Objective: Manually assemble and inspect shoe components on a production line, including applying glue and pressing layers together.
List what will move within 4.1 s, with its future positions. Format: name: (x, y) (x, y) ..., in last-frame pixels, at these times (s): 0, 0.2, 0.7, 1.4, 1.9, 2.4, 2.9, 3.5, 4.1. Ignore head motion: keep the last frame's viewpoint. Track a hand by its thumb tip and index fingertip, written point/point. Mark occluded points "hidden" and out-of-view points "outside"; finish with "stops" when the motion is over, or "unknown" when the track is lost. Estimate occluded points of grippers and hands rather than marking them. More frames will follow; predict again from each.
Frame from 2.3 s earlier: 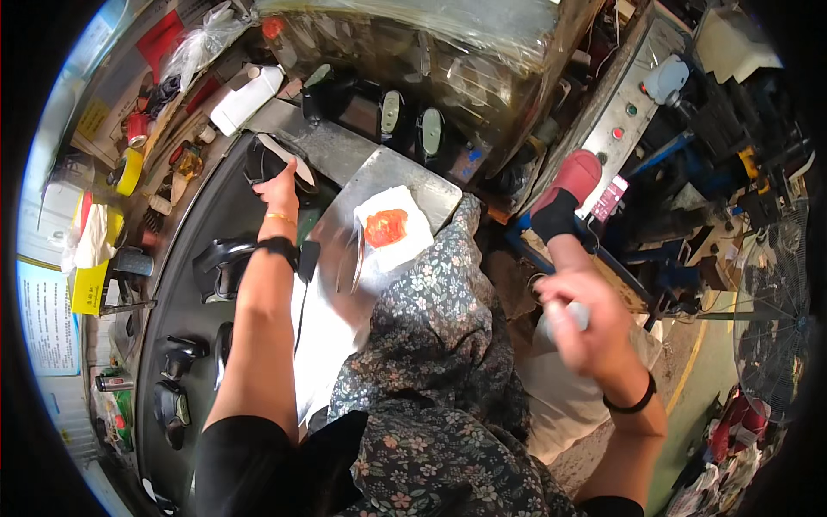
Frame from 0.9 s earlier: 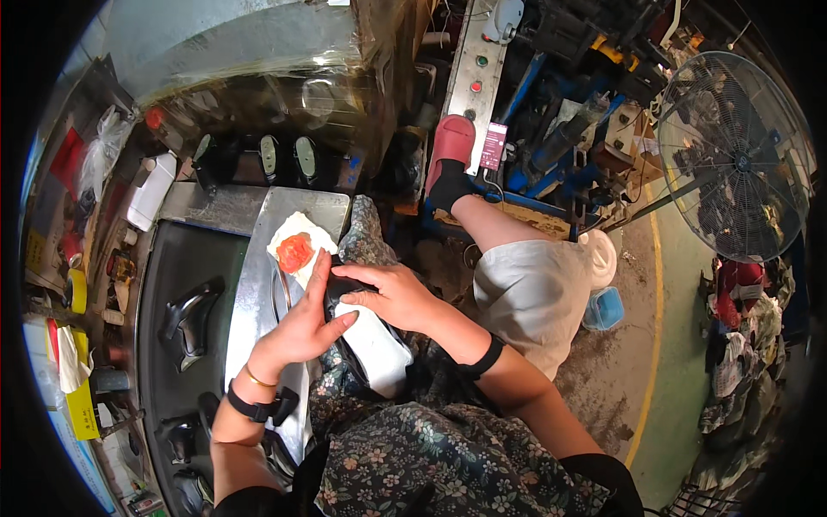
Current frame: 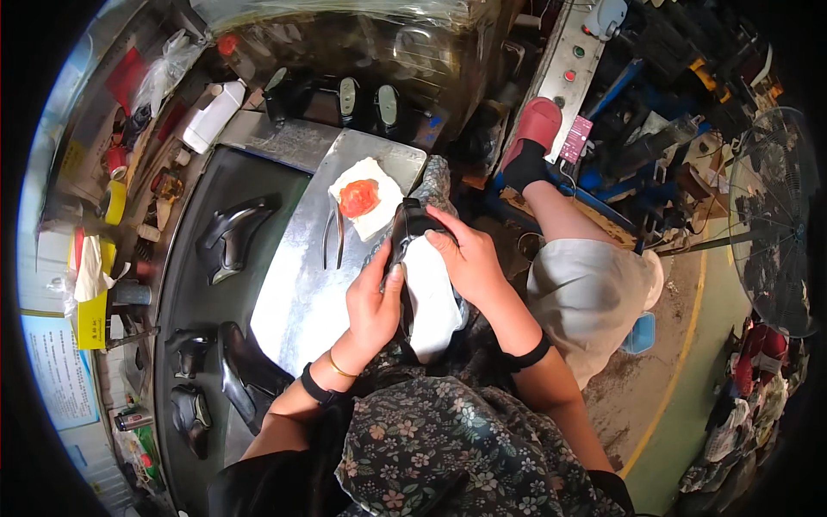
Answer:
black leather ankle boot: (425, 284) (426, 286) (426, 290) (437, 311) (433, 305) (400, 297) (422, 308) (427, 311) (507, 215)
left hand: (402, 271)/(386, 243) (400, 257)/(388, 230) (425, 241)/(422, 207) (425, 267)/(416, 232) (412, 254)/(418, 222) (385, 277)/(372, 246) (423, 228)/(432, 220) (453, 250)/(456, 231) (357, 141)/(328, 120)
right hand: (427, 240)/(431, 213) (425, 237)/(430, 213) (440, 273)/(443, 249) (461, 272)/(441, 280) (455, 300)/(457, 274) (414, 296)/(428, 270) (458, 225)/(437, 224) (468, 241)/(452, 227) (564, 214)/(541, 205)

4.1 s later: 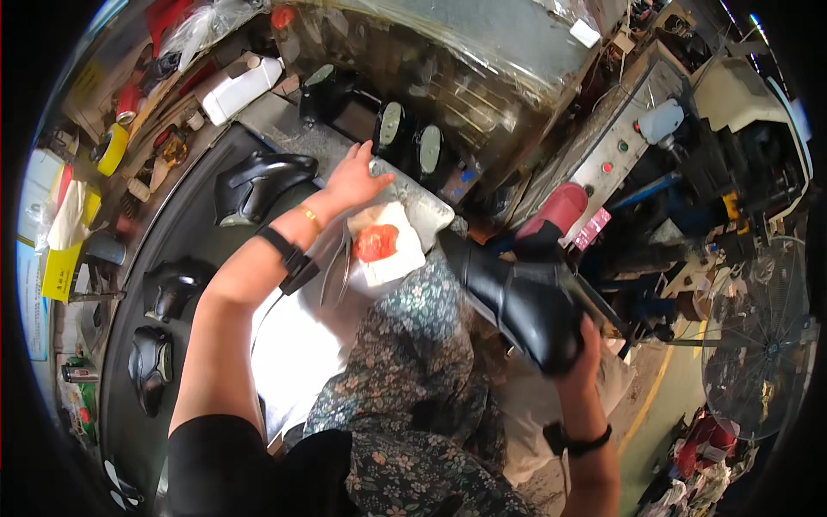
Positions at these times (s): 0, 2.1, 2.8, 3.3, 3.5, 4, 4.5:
black leather ankle boot: (523, 304) (442, 139) stops
black leather ankle boot: (258, 185) (433, 362) (424, 365) (433, 353) (411, 351) (413, 347) (416, 364)
left hand: (390, 175)/(365, 141) (435, 333)/(435, 304) (445, 331)/(445, 296) (412, 291)/(431, 283) (408, 309)/(391, 302) (390, 307)/(402, 283) (456, 308)/(462, 288)
right hand: (578, 319)/(556, 301) (448, 368)/(467, 331) (450, 340)/(445, 331) (452, 354)/(464, 322) (425, 349)/(458, 317) (421, 353)/(457, 318) (462, 301)/(444, 284)

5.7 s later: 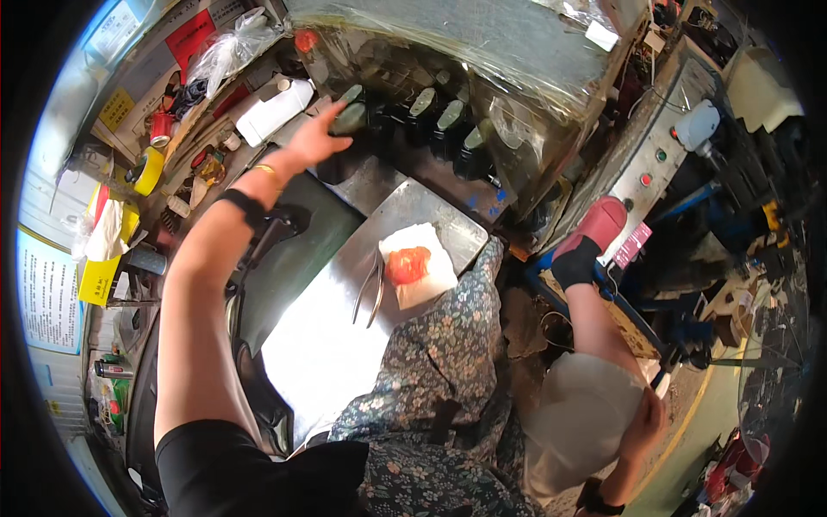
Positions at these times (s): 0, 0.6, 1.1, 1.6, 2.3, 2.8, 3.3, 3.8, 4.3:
black leather ankle boot: (346, 129) (378, 126) stops
black leather ankle boot: (269, 235) (269, 235) (239, 283) (454, 392) (463, 393) (466, 390) (468, 387) (460, 377) (457, 381)
left hand: (348, 140)/(343, 106) (295, 242)/(300, 213) (219, 314)/(197, 283) (465, 377)/(451, 310) (453, 360)/(455, 329) (474, 369)/(470, 297) unknown
right hand: (647, 402)/(651, 392) (660, 401)/(663, 390) (569, 378)/(571, 350) (465, 340)/(475, 326) (476, 357)/(484, 335) (479, 349)/(482, 325) (478, 349)/(484, 331) (473, 342)/(483, 298) (463, 358)/(483, 321)

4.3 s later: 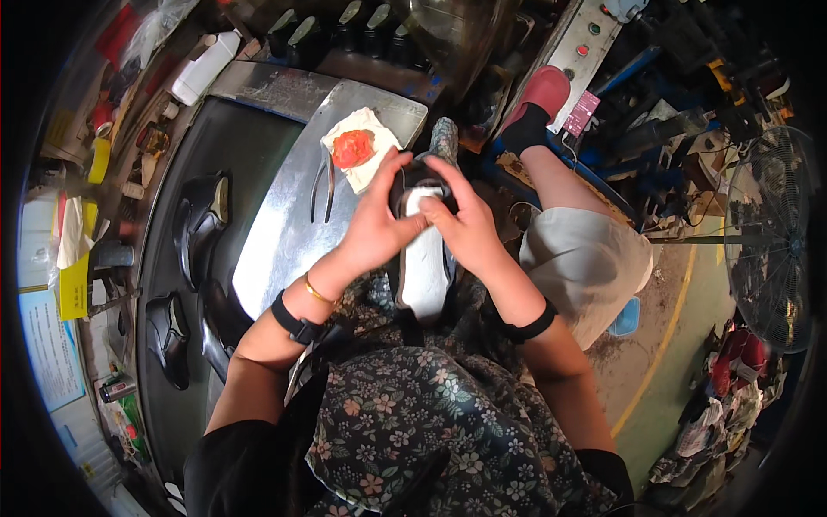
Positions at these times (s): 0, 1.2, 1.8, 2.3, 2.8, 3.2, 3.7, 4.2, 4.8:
black leather ankle boot: (424, 246) (401, 254) (395, 252) (401, 267) (360, 272) (253, 113) (324, 63) (350, 59) (350, 59)
black leather ankle boot: (200, 224) (200, 224) (200, 224) (200, 224) (200, 224) (200, 224) (200, 224) (220, 156) (415, 192)
left hand: (422, 216)/(405, 158) (376, 194)/(380, 189) (367, 159)/(399, 166) (428, 188)/(444, 184) (385, 155)/(397, 182) (227, 92)/(240, 59) (314, 84)/(314, 51) (227, 207)/(208, 207) (319, 274)/(363, 261)
right hand: (422, 212)/(434, 172) (414, 237)/(430, 204) (409, 247)/(438, 207) (436, 186)/(424, 178) (366, 255)/(365, 198) (609, 239)/(605, 226) (648, 258)/(649, 248) (641, 245)/(643, 236) (511, 215)/(531, 106)

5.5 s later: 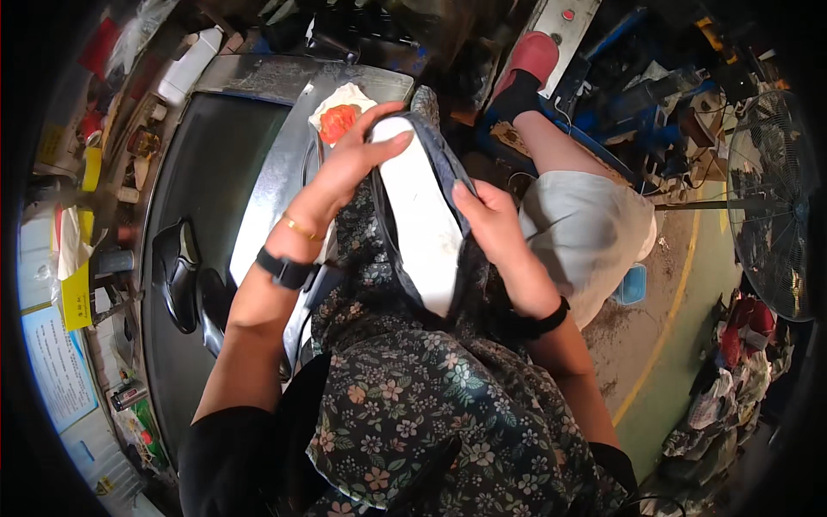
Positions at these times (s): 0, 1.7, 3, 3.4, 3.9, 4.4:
black leather ankle boot: (331, 40) (331, 40) (331, 40) (331, 40) (311, 30) (283, 44)
black leather ankle boot: (421, 217) (388, 229) (384, 240) (471, 268) (388, 38) (317, 41)
black leather ankle boot: (176, 271) (176, 271) (176, 271) (176, 271) (176, 271) (181, 192)
left hand: (411, 143)/(408, 119) (355, 202)/(362, 189) (427, 163)/(431, 140) (354, 106)/(363, 74) (318, 42)/(302, 35) (188, 206)/(167, 209)
right hand: (458, 186)/(445, 197) (394, 229)/(427, 183) (465, 147)/(423, 138) (569, 249)/(547, 234) (409, 31)/(416, 28) (426, 82)/(422, 82)

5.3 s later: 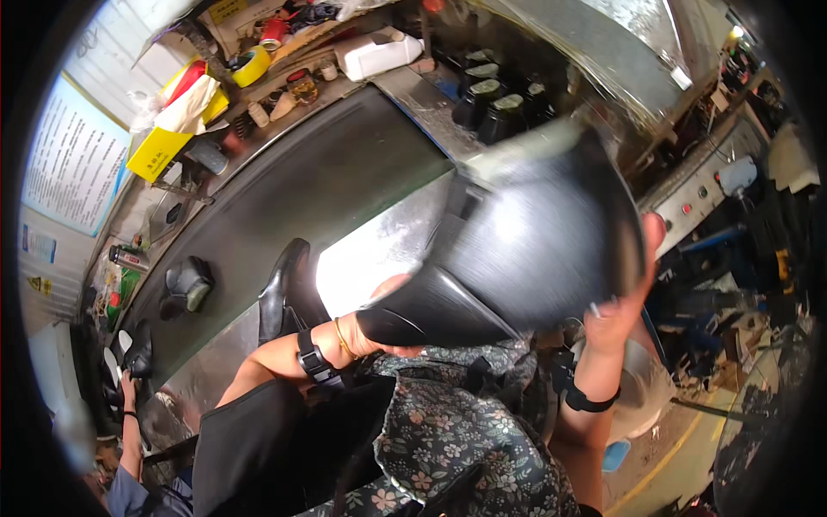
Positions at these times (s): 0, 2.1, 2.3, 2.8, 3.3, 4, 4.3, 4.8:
black leather ankle boot: (517, 252) (492, 313) (484, 303) (492, 313) (500, 322) (541, 391) (578, 280) (537, 148)
left hand: (420, 278)/(454, 292) (502, 263)/(493, 262) (489, 265)/(485, 250) (508, 231)/(527, 236) (539, 278)/(551, 259) (524, 358)/(556, 330) (357, 254)/(344, 227) (307, 278)/(282, 259)
right hand: (611, 286)/(655, 216) (517, 305)/(536, 293) (498, 305)/(529, 287) (530, 311)/(538, 284) (552, 266)/(542, 256) (587, 385)/(567, 373) (633, 304)/(622, 287) (523, 207)/(529, 187)

